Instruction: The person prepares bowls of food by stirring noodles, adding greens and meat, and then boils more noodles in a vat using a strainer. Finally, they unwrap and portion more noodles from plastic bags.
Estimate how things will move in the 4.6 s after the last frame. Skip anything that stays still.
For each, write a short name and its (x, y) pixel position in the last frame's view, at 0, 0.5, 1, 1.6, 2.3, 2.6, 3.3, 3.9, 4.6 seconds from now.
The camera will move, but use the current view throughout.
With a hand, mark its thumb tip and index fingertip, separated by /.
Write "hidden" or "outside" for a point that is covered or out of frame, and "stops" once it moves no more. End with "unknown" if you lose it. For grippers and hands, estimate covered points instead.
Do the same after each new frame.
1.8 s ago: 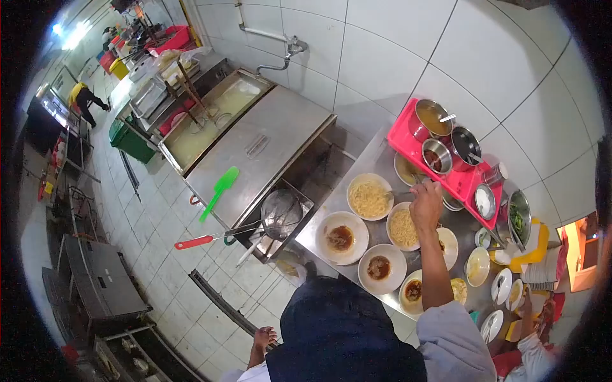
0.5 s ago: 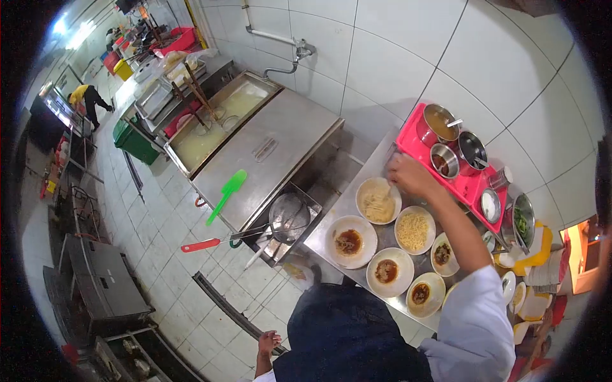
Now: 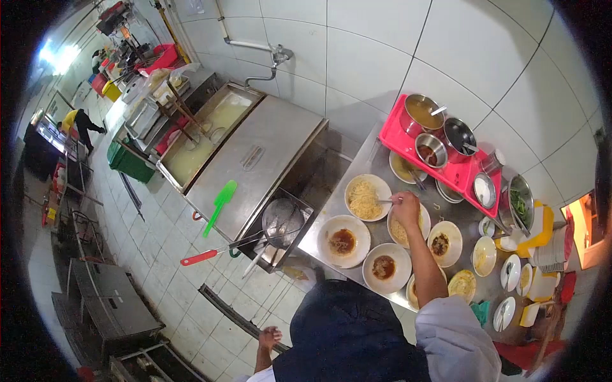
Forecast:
metal fork: (384, 201) (401, 190) (395, 192) (402, 189) (394, 188) (391, 186) (421, 226) (420, 223) (504, 275)
cream mixing bowl: (405, 226) (405, 226) (405, 226) (405, 226) (405, 226) (405, 226) (405, 226) (413, 222) (473, 265)
portion of yellow noodles: (399, 229) (399, 229) (399, 229) (399, 229) (399, 229) (399, 229) (406, 224) (411, 224) (474, 265)
left hand: (267, 327)/(274, 327) (269, 328)/(280, 329) (275, 333)/(281, 332) (275, 334)/(282, 334) (273, 331)/(280, 331) (271, 329)/(278, 329) (315, 287)/(321, 288) (398, 211)/(406, 216) (466, 256)/(461, 247)
right hand: (396, 203)/(392, 199) (420, 189)/(419, 186) (407, 197)/(403, 195) (419, 193)/(415, 192) (411, 192)/(409, 188) (405, 186)/(402, 186) (431, 227)/(428, 225) (429, 218)/(431, 219) (510, 279)/(510, 275)

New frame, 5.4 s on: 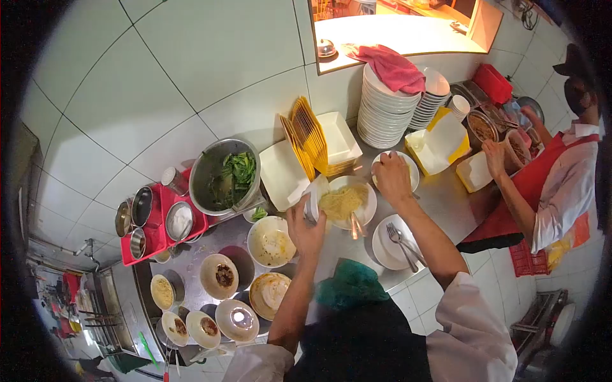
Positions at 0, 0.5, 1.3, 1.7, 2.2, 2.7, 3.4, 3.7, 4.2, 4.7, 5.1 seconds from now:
metal fork: (318, 222) (355, 192) (212, 260) (163, 284) (163, 285) (234, 286) (419, 236) (430, 223) (427, 235) (424, 249) (308, 275)
cream mixing bowl: (317, 199) (307, 205) (188, 287) stops
cream mixing bowl: (163, 291) (163, 291) (163, 291) (163, 291) (157, 288) (225, 284) (372, 237) (371, 235) (386, 223) (395, 225) (240, 271)
portion of yellow noodles: (164, 292) (164, 292) (164, 292) (164, 292) (160, 288) (230, 283) (378, 238) (386, 237) (397, 240) stops
left hand: (320, 212)/(307, 197) (297, 216)/(282, 201) (174, 295)/(175, 292) (140, 306)/(147, 304) (139, 293)/(149, 287) (197, 287)/(202, 275) (358, 230)/(348, 213) (370, 227)/(356, 204) (388, 218)/(375, 186) (389, 231)/(383, 197) (222, 274)/(203, 254)
right hand: (377, 175)/(377, 173) (372, 192)/(369, 190) (222, 257)/(225, 253) (163, 275)/(164, 272) (162, 276)/(166, 274) (243, 284)/(238, 285) (428, 235)/(430, 230) (444, 222)/(443, 216) (445, 239)/(445, 233) (438, 253)/(441, 247) (434, 222)/(435, 214)

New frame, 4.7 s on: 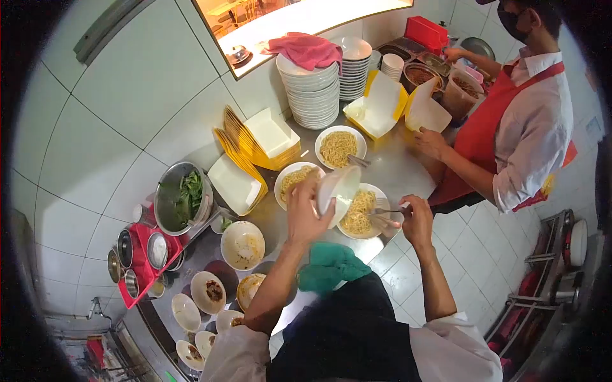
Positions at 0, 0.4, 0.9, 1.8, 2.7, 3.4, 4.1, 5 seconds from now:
metal fork: (386, 211) (277, 267) (179, 302) hidden hidden hidden hidden hidden
cream mixing bowl: (338, 196) (205, 277) (158, 331) (168, 324) stops
steel bowl of greens: (183, 198) (183, 198) (183, 198) (183, 198) (183, 198) (183, 198) (202, 226) (303, 267)
metal tongs: (175, 225) (175, 225) (175, 225) (175, 225) hidden hidden (194, 191) (351, 149)
left hand: (333, 203)/(315, 172) (194, 284)/(177, 271) (150, 333)/(155, 329) (176, 376)/(184, 366) (315, 371)/(310, 363) (227, 312)/(226, 302) (200, 265)/(188, 259) (304, 301)/(288, 294)
right hand: (403, 212)/(403, 205) (390, 182)/(388, 174) (185, 298)/(185, 295) (297, 354)/(294, 342) (365, 361)/(372, 355) (188, 242)/(167, 227) (199, 195)/(198, 189) (354, 152)/(352, 146)

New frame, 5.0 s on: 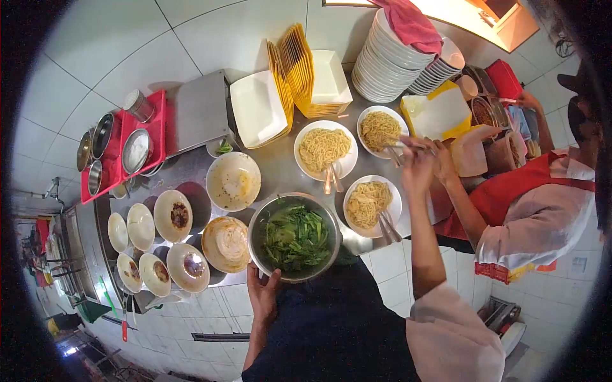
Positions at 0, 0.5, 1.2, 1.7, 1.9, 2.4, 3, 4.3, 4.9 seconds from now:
metal tongs: (406, 146) (405, 121) (403, 114) (403, 113) (404, 112) (442, 78) (396, 114) stops
right hand: (405, 150)/(407, 143) (409, 120)/(414, 119) (408, 115)/(416, 109) (407, 112)/(415, 110) (409, 111)/(417, 110) (449, 85)/(454, 82) (400, 117)/(406, 110) (397, 121)/(398, 118) (399, 116)/(400, 112)

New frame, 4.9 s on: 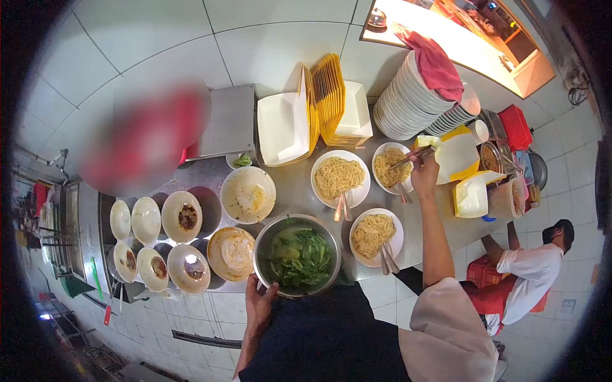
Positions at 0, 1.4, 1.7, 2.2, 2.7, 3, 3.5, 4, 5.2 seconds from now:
metal tongs: (410, 159) (417, 159) (412, 179) (426, 157) (423, 165) (394, 210) (316, 231) (317, 237) (305, 243)
right hand: (414, 156)/(416, 153) (417, 162)/(421, 156) (411, 182)/(414, 177) (430, 161)/(436, 153) (424, 168)/(431, 158) (405, 208)/(414, 193) (316, 231)/(322, 222) (314, 239)/(320, 230) (308, 247)/(303, 238)

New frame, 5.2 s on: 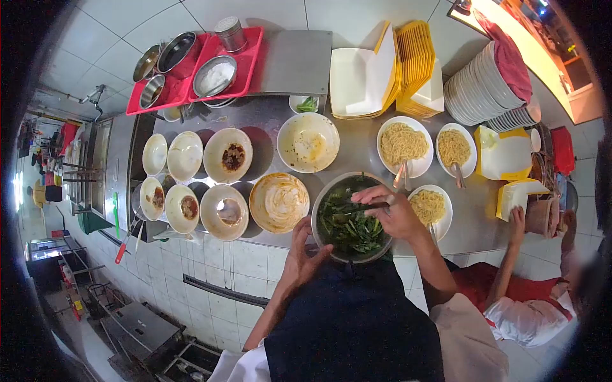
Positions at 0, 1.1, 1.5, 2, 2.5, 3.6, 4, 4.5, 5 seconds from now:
metal tongs: (368, 202) (477, 177) (444, 155) (489, 149) (506, 151) (519, 138) (510, 139) (478, 145) (512, 146)
small portion of yellow noodles: (453, 148) (453, 148) (453, 148) (454, 148) (458, 146) (466, 145) (459, 146) (458, 146) (467, 143)
left hand: (329, 247)/(318, 228) (321, 240)/(311, 227) stops
right hand: (370, 208)/(368, 197) (467, 178)/(476, 175) (443, 158)/(451, 153) (493, 149)/(500, 148) (508, 148)/(513, 150) (521, 136)/(530, 136) (513, 136)/(521, 136) (480, 147)/(487, 141) (511, 144)/(519, 147)

